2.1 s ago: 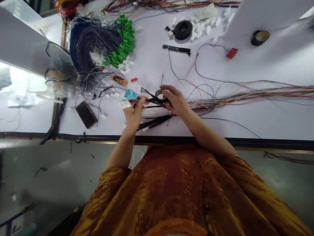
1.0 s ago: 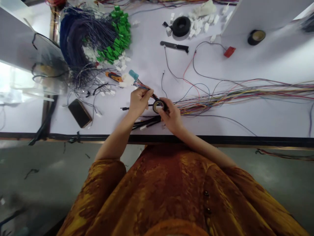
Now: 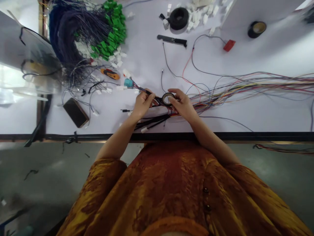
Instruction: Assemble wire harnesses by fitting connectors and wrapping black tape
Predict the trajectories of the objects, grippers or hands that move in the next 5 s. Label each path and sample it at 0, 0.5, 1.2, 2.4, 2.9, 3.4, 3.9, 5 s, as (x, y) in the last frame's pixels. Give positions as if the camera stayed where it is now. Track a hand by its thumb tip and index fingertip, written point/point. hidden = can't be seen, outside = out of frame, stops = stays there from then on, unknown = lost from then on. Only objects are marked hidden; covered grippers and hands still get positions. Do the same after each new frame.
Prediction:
small black tape roll: (168, 99) (157, 107) (153, 106) (167, 97) (168, 101) (160, 88) (152, 73) (153, 74)
multicolored wire harness: (194, 106) (188, 106) (187, 108) (197, 103) (196, 102) (189, 102) (194, 100) (190, 104)
left hand: (156, 92)/(154, 97) (160, 90)/(155, 94) (160, 96)/(157, 98) (159, 100)/(156, 99) (160, 100)/(159, 100) (157, 99)/(159, 102) (153, 97)/(155, 103) (141, 87)/(147, 100)
right hand: (169, 98)/(168, 93) (157, 107)/(159, 101) (153, 112)/(155, 103) (168, 96)/(164, 93) (167, 105)/(163, 99) (152, 130)/(153, 132) (146, 81)/(146, 74) (155, 101)/(155, 102)

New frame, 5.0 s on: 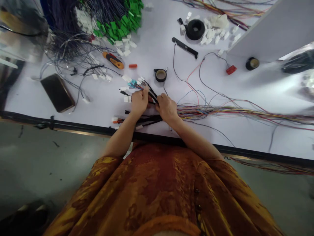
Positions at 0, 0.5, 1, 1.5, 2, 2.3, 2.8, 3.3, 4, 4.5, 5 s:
multicolored wire harness: (189, 113) (191, 113) (190, 111) (193, 111) (193, 111) (193, 111) (193, 111) (197, 111) (196, 111) (200, 111) (195, 111)
red connector: (231, 69) (231, 69) (232, 70) (206, 65) (139, 73) (150, 86) (146, 86) (149, 88) (150, 89) (151, 89) (150, 87)
left hand: (147, 85)/(149, 100) (156, 90)/(155, 90) (154, 89)/(154, 89) (201, 82)/(214, 39) (146, 62)/(143, 60) (146, 75)/(152, 81) (144, 77)/(147, 77) (149, 79)/(152, 82) (149, 79)/(153, 82) (153, 80)/(153, 82) (154, 83)/(155, 81)
right hand: (157, 102)/(157, 103) (157, 105)/(158, 107) (233, 70)/(233, 65) (204, 72)/(215, 48) (233, 64)/(230, 69) (239, 98)/(245, 92) (166, 102)/(170, 100) (174, 106)/(170, 105) (171, 106)/(168, 109) (178, 106)/(174, 107) (173, 109)/(174, 108)

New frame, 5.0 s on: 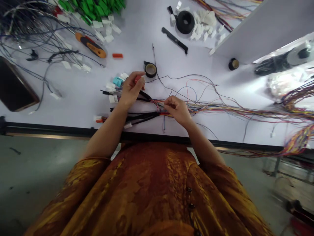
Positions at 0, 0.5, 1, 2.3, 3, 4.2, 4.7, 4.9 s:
multicolored wire harness: (189, 109) (193, 109) (180, 109) (184, 105) stops
red connector: (140, 81) (142, 82) (142, 83) (134, 77) (140, 75) (142, 80) (144, 81) (137, 79)
left hand: (144, 77)/(145, 75) (140, 77)/(145, 75) (140, 76)/(145, 75) (126, 62)/(137, 68) (139, 78)/(138, 69) (138, 74)/(142, 73) (144, 77)/(142, 77) (131, 71)/(134, 74)
right hand: (165, 106)/(166, 105) (171, 105)/(169, 107) (180, 100)/(180, 104) (149, 81)/(149, 85) (152, 83)/(154, 87) (151, 80)/(150, 87) (151, 83)/(152, 87) (183, 92)/(180, 95)

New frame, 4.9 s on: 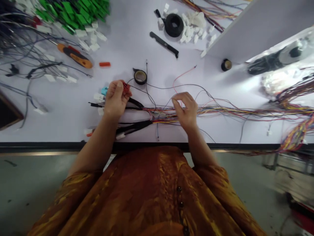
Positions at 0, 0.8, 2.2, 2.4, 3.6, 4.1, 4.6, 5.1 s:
red connector: (126, 88) (126, 88) (125, 87) (124, 87) (126, 90) (128, 91) (118, 85) (118, 85)
left hand: (119, 81)/(122, 84) (121, 80)/(124, 82) (119, 80)/(121, 82) (120, 78)/(122, 82) (122, 80)/(125, 82) (126, 82)/(128, 84) (107, 76)/(118, 81) (107, 76)/(119, 81)
right hand: (173, 99)/(171, 102) (171, 123)/(171, 121) (211, 113)/(200, 125) (237, 112)/(224, 125) (135, 87)/(135, 93) (136, 89)/(136, 94) (177, 99)/(174, 99) (170, 126)/(166, 122)

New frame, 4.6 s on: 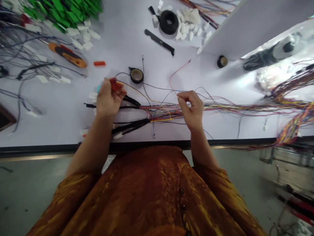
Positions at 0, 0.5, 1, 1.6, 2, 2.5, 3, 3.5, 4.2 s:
multicolored wire harness: (172, 113) (172, 113) (172, 113) (171, 113) (171, 113) (179, 114) (174, 114) stops
red connector: (115, 85) (115, 85) (117, 85) (117, 86) (118, 85) (118, 85) (120, 87) stops
left hand: (104, 76)/(115, 81) (103, 76)/(116, 81) (104, 76)/(117, 81) (105, 77)/(118, 82) (104, 77)/(118, 82) (107, 76)/(117, 82) (114, 76)/(119, 81) stops
right hand: (175, 97)/(172, 97) (169, 125)/(165, 121) (164, 119)/(163, 119) (164, 119)/(163, 121) (160, 117)/(156, 116) (160, 114)/(159, 115) (150, 117)/(152, 116) (131, 106)/(129, 105) (133, 91)/(132, 95)

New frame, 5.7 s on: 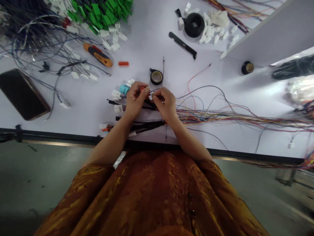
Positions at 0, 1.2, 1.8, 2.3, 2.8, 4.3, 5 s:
red connector: (143, 90) (147, 92) (137, 88) (138, 89) (142, 90) (142, 90) (143, 94)
left hand: (150, 87)/(147, 88) (153, 93)/(152, 91) (128, 78)/(138, 82) (131, 76)/(138, 83) (137, 80)/(139, 84) (138, 79)/(142, 84) (143, 85)/(143, 89)
right hand: (153, 96)/(154, 101) (153, 98)/(151, 103) (205, 97)/(200, 99) (212, 97)/(215, 104) outside/(285, 89) (149, 92)/(150, 97) (152, 94)/(152, 99)

